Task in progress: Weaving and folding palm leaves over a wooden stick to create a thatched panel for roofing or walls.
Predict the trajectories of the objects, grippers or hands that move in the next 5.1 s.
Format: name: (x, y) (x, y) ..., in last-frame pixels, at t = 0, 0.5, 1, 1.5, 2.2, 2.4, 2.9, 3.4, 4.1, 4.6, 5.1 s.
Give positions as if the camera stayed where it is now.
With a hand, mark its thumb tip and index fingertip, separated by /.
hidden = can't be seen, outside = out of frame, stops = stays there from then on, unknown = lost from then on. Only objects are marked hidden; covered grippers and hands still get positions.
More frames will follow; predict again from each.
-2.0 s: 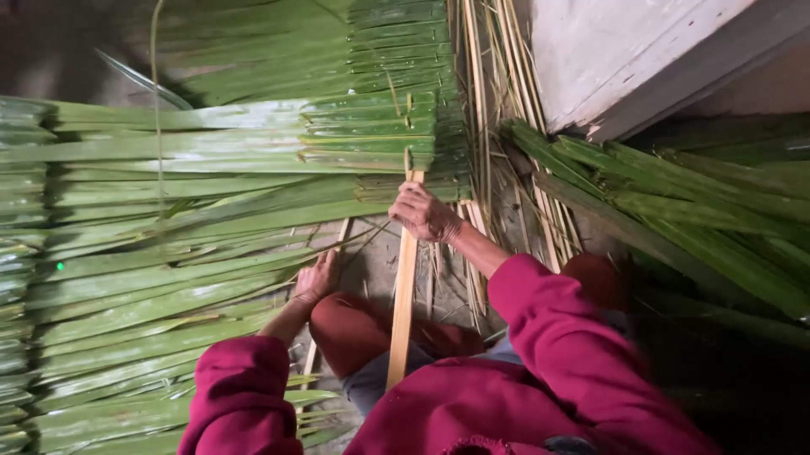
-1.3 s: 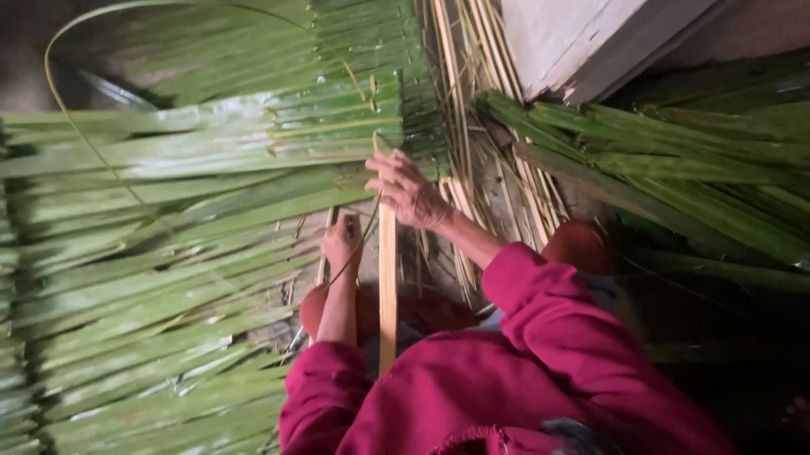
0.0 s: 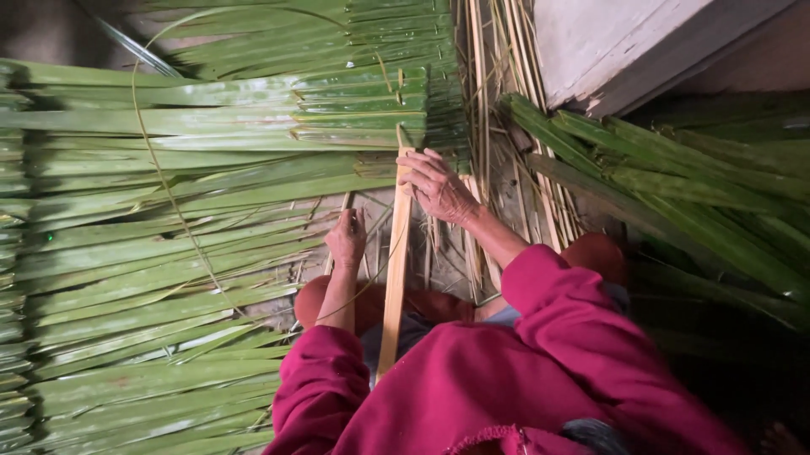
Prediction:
thin stitching strip: (158, 171) (152, 184) (158, 185) (171, 167) (166, 194) (163, 195) (193, 199) stops
long green palm leaf: (645, 225) (645, 225) (645, 225) (645, 225) (645, 225) (654, 212) (617, 210) (540, 214) (566, 209) (571, 189) (551, 190)
long green palm leaf: hidden hidden hidden hidden hidden (559, 148) (559, 148) (559, 148) (557, 158) (590, 172) (596, 188)
left hand: (359, 211)/(356, 216) (364, 209)/(359, 213) (360, 210)/(356, 212) (359, 210)/(356, 213) (353, 215)/(350, 215) (351, 212)/(347, 212) (421, 214)/(416, 217) (484, 187)/(458, 173) (517, 166)/(501, 165) (528, 164)/(515, 146) (498, 140)/(490, 129)
right hand: (401, 192)/(403, 182) (400, 193)/(391, 165) (550, 157)/(555, 143) (544, 152)/(539, 131) (586, 175)/(604, 150) (568, 174)/(578, 160) (478, 165)/(492, 165) (482, 170)/(493, 151) (528, 119)/(540, 108) (495, 117)/(506, 94) (487, 124)/(514, 98)

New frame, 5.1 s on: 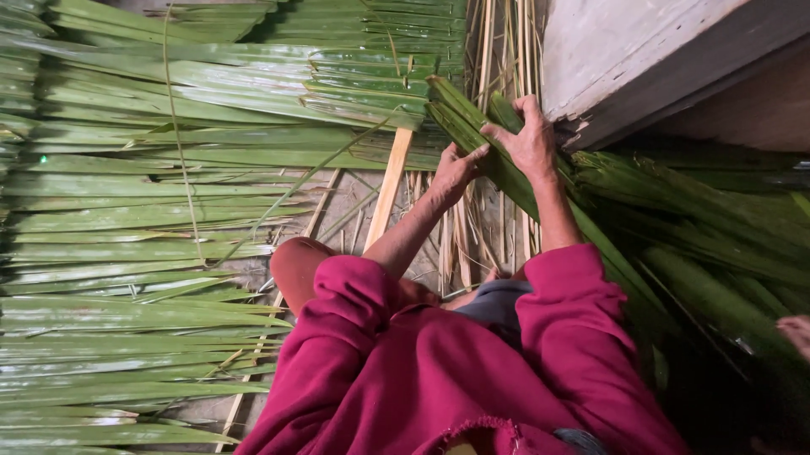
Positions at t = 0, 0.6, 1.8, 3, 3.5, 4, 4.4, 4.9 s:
stitched palm leaf panel: (352, 86) (352, 86) (352, 86) (352, 86) (352, 86) (344, 74) (360, 70) (369, 74)
flat wooden stick: (378, 227) (378, 227) (378, 227) (378, 227) (378, 227) (364, 256) (376, 251) (378, 247)
long green palm leaf: (521, 192) (503, 166) (524, 187) (540, 195) (480, 156) (481, 158) (490, 151) (491, 161)
long green palm leaf: (572, 212) (568, 231) (535, 177) (550, 189) (490, 150) (491, 151) (500, 146) (503, 156)
left hand: (490, 147)/(485, 135) (483, 133)/(477, 132) (483, 155)/(487, 156) (414, 153)/(408, 158) (350, 131)/(344, 136) (348, 129)/(343, 137) (358, 121)/(350, 130) (363, 116)/(358, 125)
right hand: (481, 129)/(512, 109) (488, 189)/(507, 140) (513, 173)/(515, 144) (440, 154)/(438, 136) (406, 169)/(417, 168) (383, 172)/(376, 183) (392, 171)/(393, 177) (429, 127)/(446, 125)

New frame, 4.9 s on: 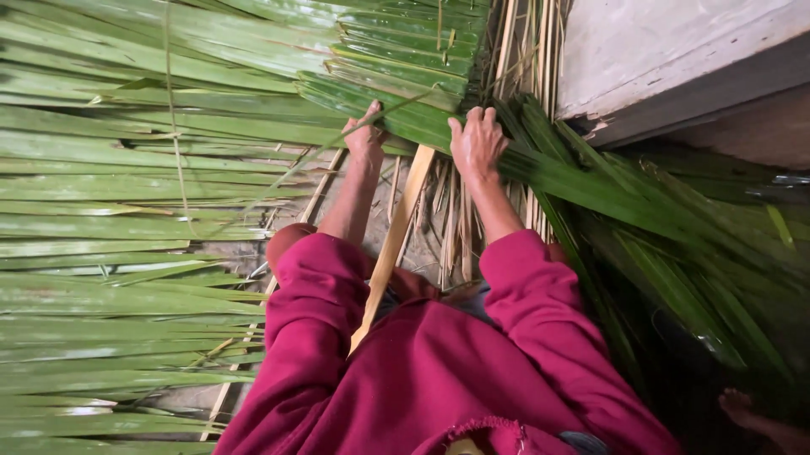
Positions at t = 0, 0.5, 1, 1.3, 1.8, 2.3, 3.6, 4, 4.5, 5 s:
stitched palm leaf panel: (382, 57) (382, 57) (379, 58) (379, 57) (378, 58) (382, 58) (393, 58) (391, 59) (392, 23) (398, 22)
flat wooden stick: (390, 246) (390, 246) (389, 238) (388, 237) (388, 238) (394, 235) (402, 227) (403, 226) (410, 222) (413, 225)
long green palm leaf: (513, 162) (508, 161) (499, 162) (497, 164) (498, 166) (501, 164) (503, 167) (489, 147) (390, 87) (383, 75)
long green palm leaf: (519, 155) (515, 154) (505, 155) (503, 158) (503, 160) (507, 159) (510, 161) hidden hidden hidden
left hand: (375, 103)/(368, 111) (380, 101)/(372, 106) (378, 105)/(373, 110) (378, 105)/(372, 109) (380, 109)/(374, 113) (407, 109)/(403, 116) (421, 105)/(414, 123) (418, 104)/(411, 117) (425, 101)/(399, 126) (411, 62)/(400, 89)
right hand: (452, 122)/(470, 120) (436, 124)/(451, 139) (420, 117)/(446, 129) (419, 117)/(445, 131) (419, 118)/(445, 132) (428, 116)/(446, 130) (432, 110)/(443, 124) (430, 105)/(439, 115) (438, 93)/(441, 98) (447, 96)/(451, 100)

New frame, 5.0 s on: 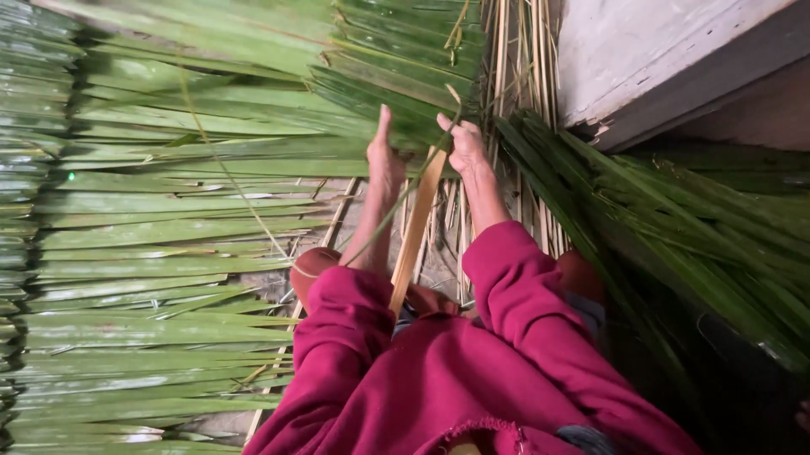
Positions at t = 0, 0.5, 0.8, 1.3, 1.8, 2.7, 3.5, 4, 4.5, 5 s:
stitched palm leaf panel: (386, 57) (389, 70) (385, 73) (383, 73) (378, 70) (379, 70) (378, 71) stops
long green palm leaf: (373, 107) (354, 121) (350, 121) (349, 120) (346, 125) (348, 137) (350, 130) (347, 129) (349, 135) (343, 123)
left hand: (389, 96)/(389, 119) (369, 101)/(374, 108) (368, 116)/(370, 122) (391, 110)/(389, 128) (376, 110)/(379, 130) (374, 125)/(385, 133) (376, 117)/(392, 128) (378, 116)/(383, 118) (375, 121)/(392, 138) (381, 104)/(374, 114)
right hand: (440, 118)/(446, 121) (435, 118)/(446, 123) (433, 120)/(442, 124) (434, 118)/(441, 122) (437, 121)/(445, 128) (464, 44)/(463, 19) (462, 49)/(462, 21) (461, 49)/(462, 20) (463, 50)/(464, 21) (429, 103)/(439, 96)

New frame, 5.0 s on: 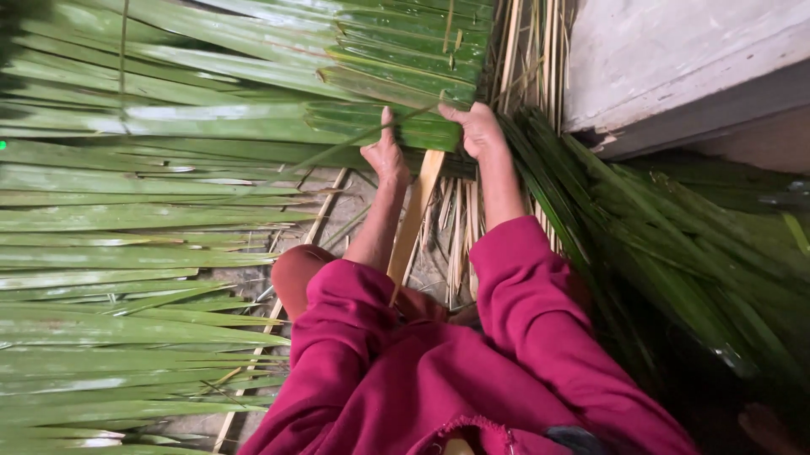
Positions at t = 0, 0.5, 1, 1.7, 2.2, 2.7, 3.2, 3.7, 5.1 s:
thin stitching strip: (123, 95) (123, 95) (123, 95) (123, 95) (123, 95) (123, 95) (123, 95) (123, 95) (178, 118)
left hand: (391, 104)/(381, 113) (389, 104)/(381, 125) (419, 104)/(412, 122) (424, 113)/(412, 127) (422, 115)/(409, 126) (421, 108)/(408, 122) (417, 119)/(417, 115) (409, 114)/(410, 114) (416, 110)/(405, 127)
right hand: (438, 107)/(447, 100) (439, 103)/(445, 99) (430, 107)/(440, 101) (436, 109)/(453, 97) (431, 113)/(438, 102) (435, 107)/(442, 101) (452, 52)/(451, 31) (444, 73)/(445, 61) (428, 104)/(441, 99)

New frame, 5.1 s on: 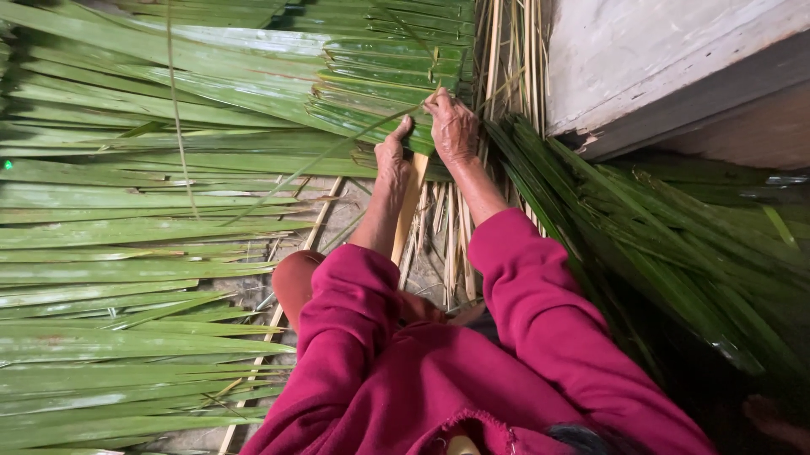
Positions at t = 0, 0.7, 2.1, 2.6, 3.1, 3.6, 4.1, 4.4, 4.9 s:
thin stitching strip: (177, 126) (170, 164) (179, 188) (179, 194) (180, 200) (177, 197) (179, 196) (179, 197) (177, 205)
long green palm leaf: (351, 121) (352, 120) (340, 115) (338, 116) (334, 119) (334, 117) (336, 115) (336, 117) (334, 123)
left hand: (410, 113)/(400, 130) (411, 112)/(403, 124) (399, 104)/(389, 123) stops
right hand: (422, 106)/(434, 101) (450, 122)/(457, 94) (424, 127)/(426, 120) (425, 144)/(434, 107) (403, 124)/(410, 124) (453, 107)/(459, 101) (441, 128)/(447, 124) (446, 122)/(449, 122) (396, 126)/(406, 110)

